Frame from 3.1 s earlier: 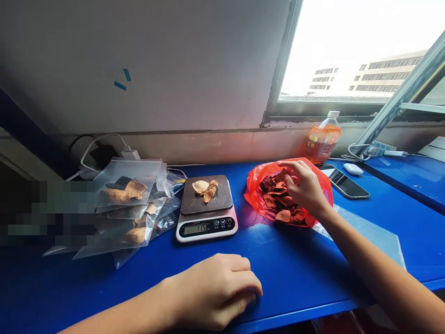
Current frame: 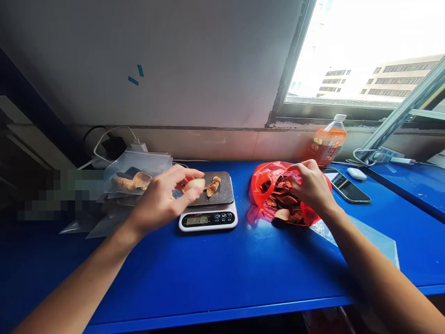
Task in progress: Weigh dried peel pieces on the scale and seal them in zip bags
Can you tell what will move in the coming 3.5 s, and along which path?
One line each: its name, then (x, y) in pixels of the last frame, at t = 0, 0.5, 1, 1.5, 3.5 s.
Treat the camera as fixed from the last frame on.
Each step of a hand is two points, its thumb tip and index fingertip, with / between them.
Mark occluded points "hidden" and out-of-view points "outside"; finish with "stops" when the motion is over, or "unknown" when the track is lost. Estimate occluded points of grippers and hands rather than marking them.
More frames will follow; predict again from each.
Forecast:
pale cup-shaped peel piece: (197, 185) (242, 252) (245, 258) (249, 264) hidden
left hand: (204, 187)/(206, 179) (236, 263)/(262, 270) (241, 265)/(246, 276) (243, 272)/(244, 276) (245, 268)/(251, 270)
right hand: (293, 177)/(288, 173) (294, 171)/(306, 186) (277, 186)/(272, 185) (274, 182)/(270, 182) (248, 253)/(248, 250)

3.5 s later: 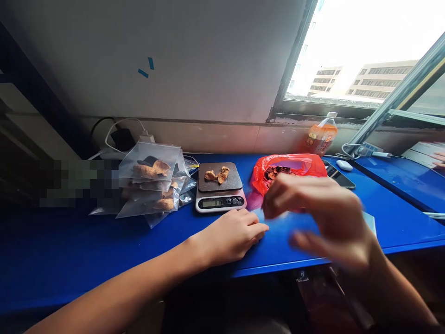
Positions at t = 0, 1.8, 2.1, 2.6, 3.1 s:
pale cup-shaped peel piece: hidden (248, 193) (197, 158) (201, 161) (203, 164)
left hand: (256, 236)/(260, 238) (244, 198)/(248, 186) (204, 159)/(200, 154) (204, 163)/(203, 155) (205, 167)/(206, 161)

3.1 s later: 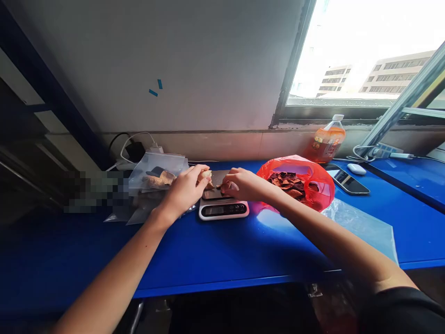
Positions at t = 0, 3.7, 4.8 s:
pale cup-shaped peel piece: (207, 174) (217, 187) (217, 187)
left hand: (208, 177)/(209, 171) (256, 239)/(261, 235) (267, 265)/(267, 265)
right hand: (224, 190)/(222, 186) (288, 191)/(286, 191) (295, 174)/(293, 175)

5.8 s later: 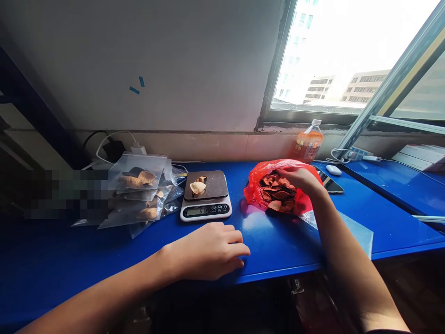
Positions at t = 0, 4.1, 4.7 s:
right hand: (276, 170)/(277, 175) (281, 191)/(279, 186) (237, 178)/(229, 181)

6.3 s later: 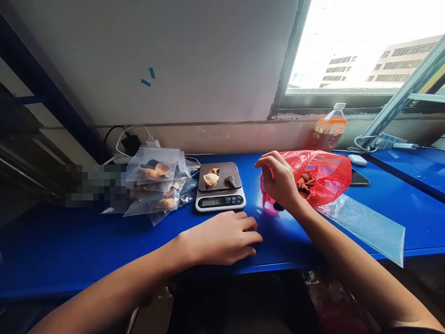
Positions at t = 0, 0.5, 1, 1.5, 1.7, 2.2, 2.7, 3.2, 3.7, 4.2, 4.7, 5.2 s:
small tan peel piece: hidden hidden hidden (240, 170) (231, 163) (231, 171) stops
clear zip bag: (365, 225) (365, 225) (365, 225) (365, 225) (365, 225) (365, 225) (365, 225) (365, 225) (366, 222) (256, 232) (234, 252) (234, 264)
left hand: (253, 252)/(258, 243) (248, 227)/(256, 219) (250, 248)/(255, 243) (239, 197)/(241, 188) (235, 196)/(237, 188) (269, 258)/(276, 247) (274, 279)/(284, 264) (274, 281)/(284, 264) (273, 282)/(283, 267) (239, 211)/(243, 210) (220, 232)/(217, 242) (222, 227)/(223, 246)
right hand: (265, 164)/(256, 169) (337, 163)/(326, 162) unknown

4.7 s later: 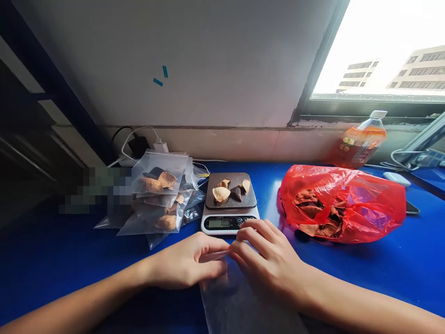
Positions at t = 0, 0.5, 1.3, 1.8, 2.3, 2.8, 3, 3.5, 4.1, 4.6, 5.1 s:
dark peel piece: (236, 193) (236, 193) (236, 193) (236, 193) (236, 193) (235, 194) (236, 190) (246, 189) (247, 177) (240, 207) (238, 258)
small tan peel piece: (245, 186) (245, 186) (245, 186) (245, 186) (245, 186) hidden hidden hidden (236, 176) (233, 203) hidden
clear zip bag: (247, 297) (249, 320) (248, 321) (241, 317) (245, 294) (271, 295) (269, 291) (270, 295) (271, 298) (262, 299) (244, 318)
left hand: (233, 272)/(228, 283) (235, 267)/(236, 294) (222, 274)/(208, 287) (218, 275)/(221, 275) (213, 264)/(204, 269) (227, 267)/(225, 276) (223, 270)/(221, 279) (223, 270)/(223, 279) (224, 271)/(223, 279) (219, 269)/(221, 277) (221, 259)/(222, 265)
right hand: (235, 255)/(232, 253) (242, 265)/(232, 266) (233, 274)/(230, 277) (233, 284)/(238, 295) (242, 243)/(250, 249) (235, 200)/(232, 185) (237, 194)/(234, 188) (240, 188)/(240, 187) (243, 177)/(238, 163) (240, 212)/(239, 211) (238, 277)/(236, 267)

